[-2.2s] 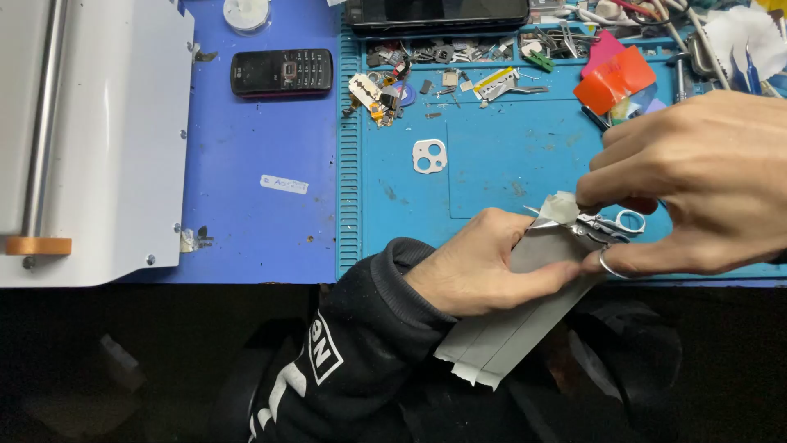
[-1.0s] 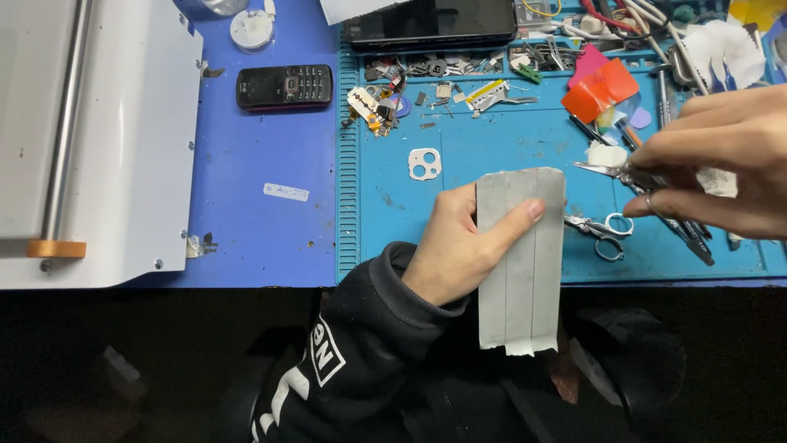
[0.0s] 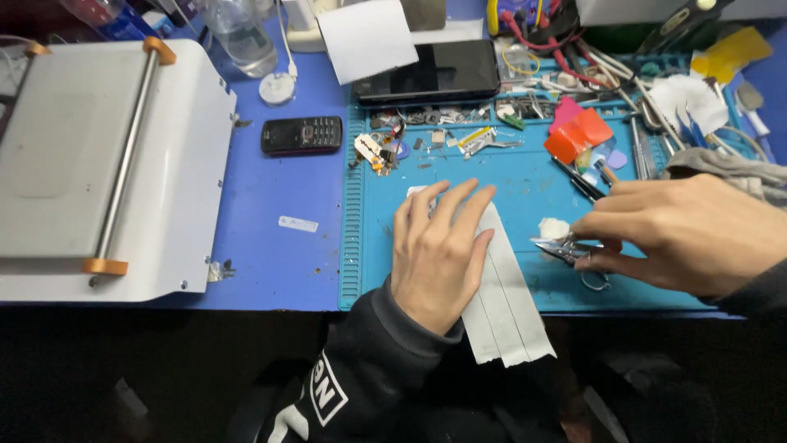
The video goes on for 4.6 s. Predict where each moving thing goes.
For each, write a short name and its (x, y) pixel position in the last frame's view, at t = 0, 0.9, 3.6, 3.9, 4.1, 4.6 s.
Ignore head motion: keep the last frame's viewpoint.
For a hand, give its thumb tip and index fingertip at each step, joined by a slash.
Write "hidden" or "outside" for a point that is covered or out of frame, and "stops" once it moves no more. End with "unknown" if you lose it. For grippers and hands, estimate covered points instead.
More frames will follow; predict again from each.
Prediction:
small silver folding scissors: (569, 249) (582, 235) stops
left hand: (486, 236)/(487, 187) (504, 225)/(513, 190) (344, 211)/(346, 192) unknown
right hand: (588, 273)/(572, 237) (612, 226)/(595, 182) outside outside (709, 396)/(705, 395) (610, 339)/(568, 330)

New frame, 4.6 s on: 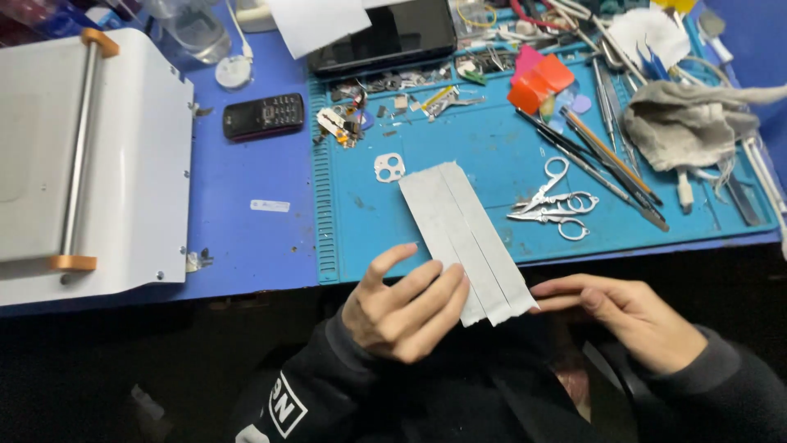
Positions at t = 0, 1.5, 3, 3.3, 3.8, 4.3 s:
tape-covered phone panel: (466, 244) (462, 248) (464, 280) (445, 267) (459, 260) (453, 260)
left hand: (448, 295)/(458, 279) (454, 211)/(477, 184) (475, 242)/(495, 217) (445, 218)/(466, 198) (457, 211)/(477, 193) (461, 207)/(477, 192)
right hand: (580, 293)/(542, 290) (539, 227)/(517, 202) (499, 197)/(496, 179) (598, 206)/(596, 195) unknown

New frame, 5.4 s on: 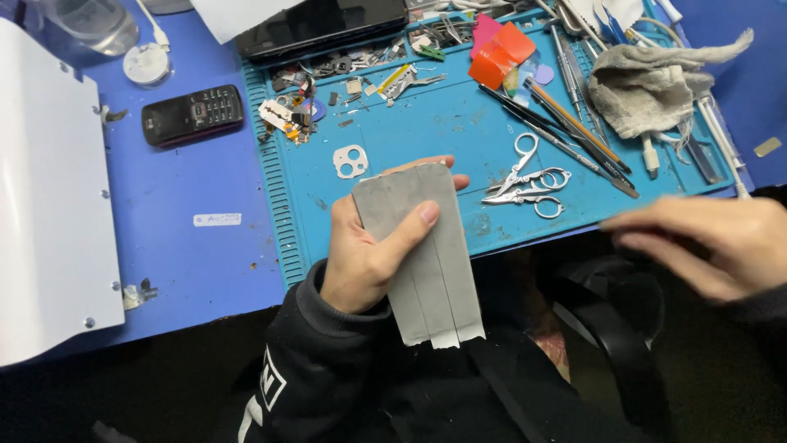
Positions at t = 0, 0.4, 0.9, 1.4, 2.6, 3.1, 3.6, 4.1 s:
tape-covered phone panel: (421, 253) (406, 261) (408, 262) (403, 261) (407, 268) (414, 277) (417, 279) (417, 271)
small silver folding scissors: (520, 174) (520, 174) (512, 189) (470, 180) (460, 207) (468, 204) (468, 198) (452, 192)
left hand: (433, 208)/(443, 164) (416, 211)/(417, 143) (422, 216)/(437, 169) (415, 214)/(429, 165) (422, 226)/(431, 176) (431, 226)/(433, 172) (429, 226)/(428, 170) (431, 223)/(440, 183)
right hand: (630, 249)/(609, 224) (571, 196)/(518, 170) (561, 186)/(538, 166) (521, 196)/(500, 164) (516, 245)/(492, 206) (503, 242)/(487, 201) (498, 233)/(488, 193) (494, 231)/(484, 186)

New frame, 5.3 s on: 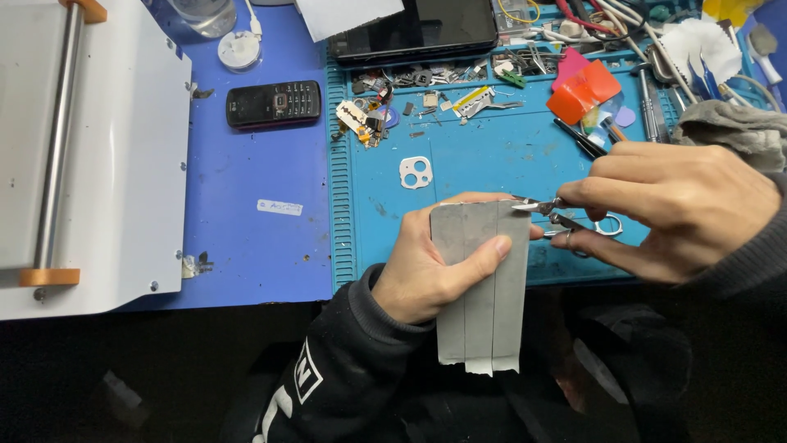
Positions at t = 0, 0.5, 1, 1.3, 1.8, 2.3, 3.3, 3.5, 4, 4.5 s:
tape-covered phone panel: (480, 285) (479, 286) (478, 285) (476, 279) (472, 277) (481, 303) (481, 305) (481, 304) (479, 308) (483, 298)
small silver folding scissors: (548, 210) (545, 209) (568, 188) (574, 179) (578, 194) (541, 231) (535, 233) (534, 231) (522, 235) (561, 162)
left hand: (505, 244)/(518, 205) (502, 244)/(515, 202) (503, 244)/(519, 206) (497, 233)/(513, 185) (487, 224)/(502, 183) (521, 267)/(541, 244) (523, 273)/(539, 252) (522, 272)/(538, 252) (524, 273)/(540, 250) (511, 257)/(535, 223)
right hand: (573, 248)/(567, 194) (565, 250)/(563, 201) (580, 230)/(576, 182) (580, 218)/(579, 158) (578, 217)/(569, 174) (572, 269)/(550, 210) (561, 271)/(541, 219) (558, 268)/(539, 218) (547, 273)/(534, 221) (568, 222)/(560, 172)

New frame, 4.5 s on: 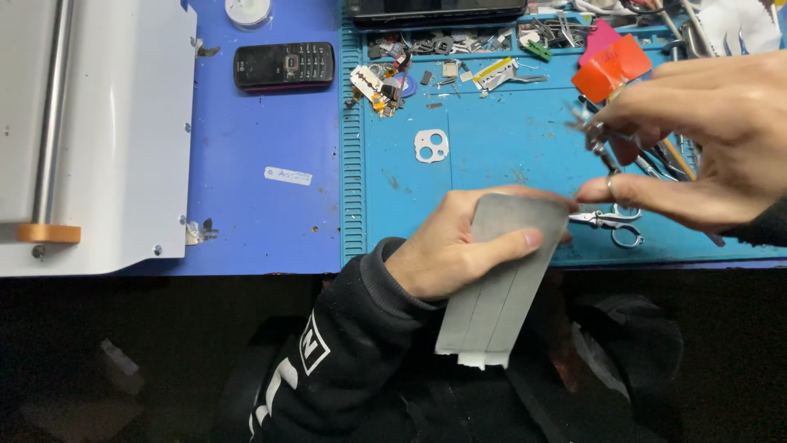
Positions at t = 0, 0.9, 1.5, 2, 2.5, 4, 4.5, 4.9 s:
tape-covered phone panel: (500, 278) (610, 189) (540, 256) (519, 248) (517, 248) (523, 262) stops
small silver folding scissors: (596, 139) (726, 96) (568, 144) (633, 223) (592, 203) (614, 202) (599, 208) (608, 202)
left hand: (536, 237)/(563, 203) (530, 207)/(526, 127) (576, 225)/(596, 196) (540, 200)/(564, 180) (533, 199)/(553, 186) (550, 223)/(578, 207) (551, 225)/(578, 205) (549, 226)/(571, 210)
right hand: (597, 204)/(594, 150) (686, 150)/(685, 100) (588, 193)/(553, 144) (635, 266)/(630, 210) (577, 254)/(613, 208) (637, 250)/(632, 204) (622, 258)/(619, 198) (639, 248)/(627, 206)

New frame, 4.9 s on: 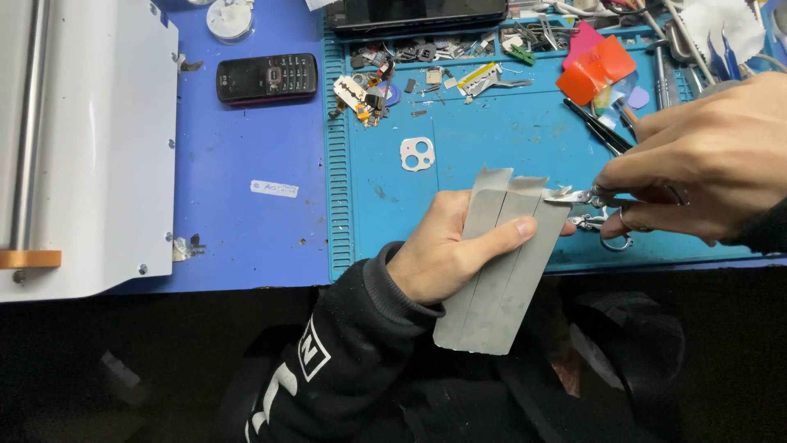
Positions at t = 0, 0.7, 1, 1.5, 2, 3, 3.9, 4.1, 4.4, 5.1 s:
tape-covered phone panel: (500, 265) (498, 263) (498, 264) (495, 266) (497, 266) (494, 268) (513, 248) (552, 195) (554, 174) (576, 193)
small silver folding scissors: (590, 198) (576, 195) (564, 203) (560, 202) (551, 199) (552, 197) (585, 170) (639, 124) (657, 112) (748, 87)
left hand: (526, 225)/(550, 208) (527, 227)/(549, 206) (526, 229)/(543, 203) (528, 229)/(544, 206) (527, 231)/(544, 213) (530, 235)/(549, 213) (535, 244)/(546, 202) (526, 239)/(530, 167) (509, 212)/(512, 152) (526, 232)/(533, 180)
right hand: (623, 244)/(609, 201) (605, 240)/(590, 197) (587, 246)/(581, 196) (579, 245)/(577, 195) (579, 242)/(572, 196) (576, 240)/(563, 191) (603, 211)/(594, 166) (630, 174)/(626, 131) (645, 160)/(646, 123) (719, 137)/(716, 88)

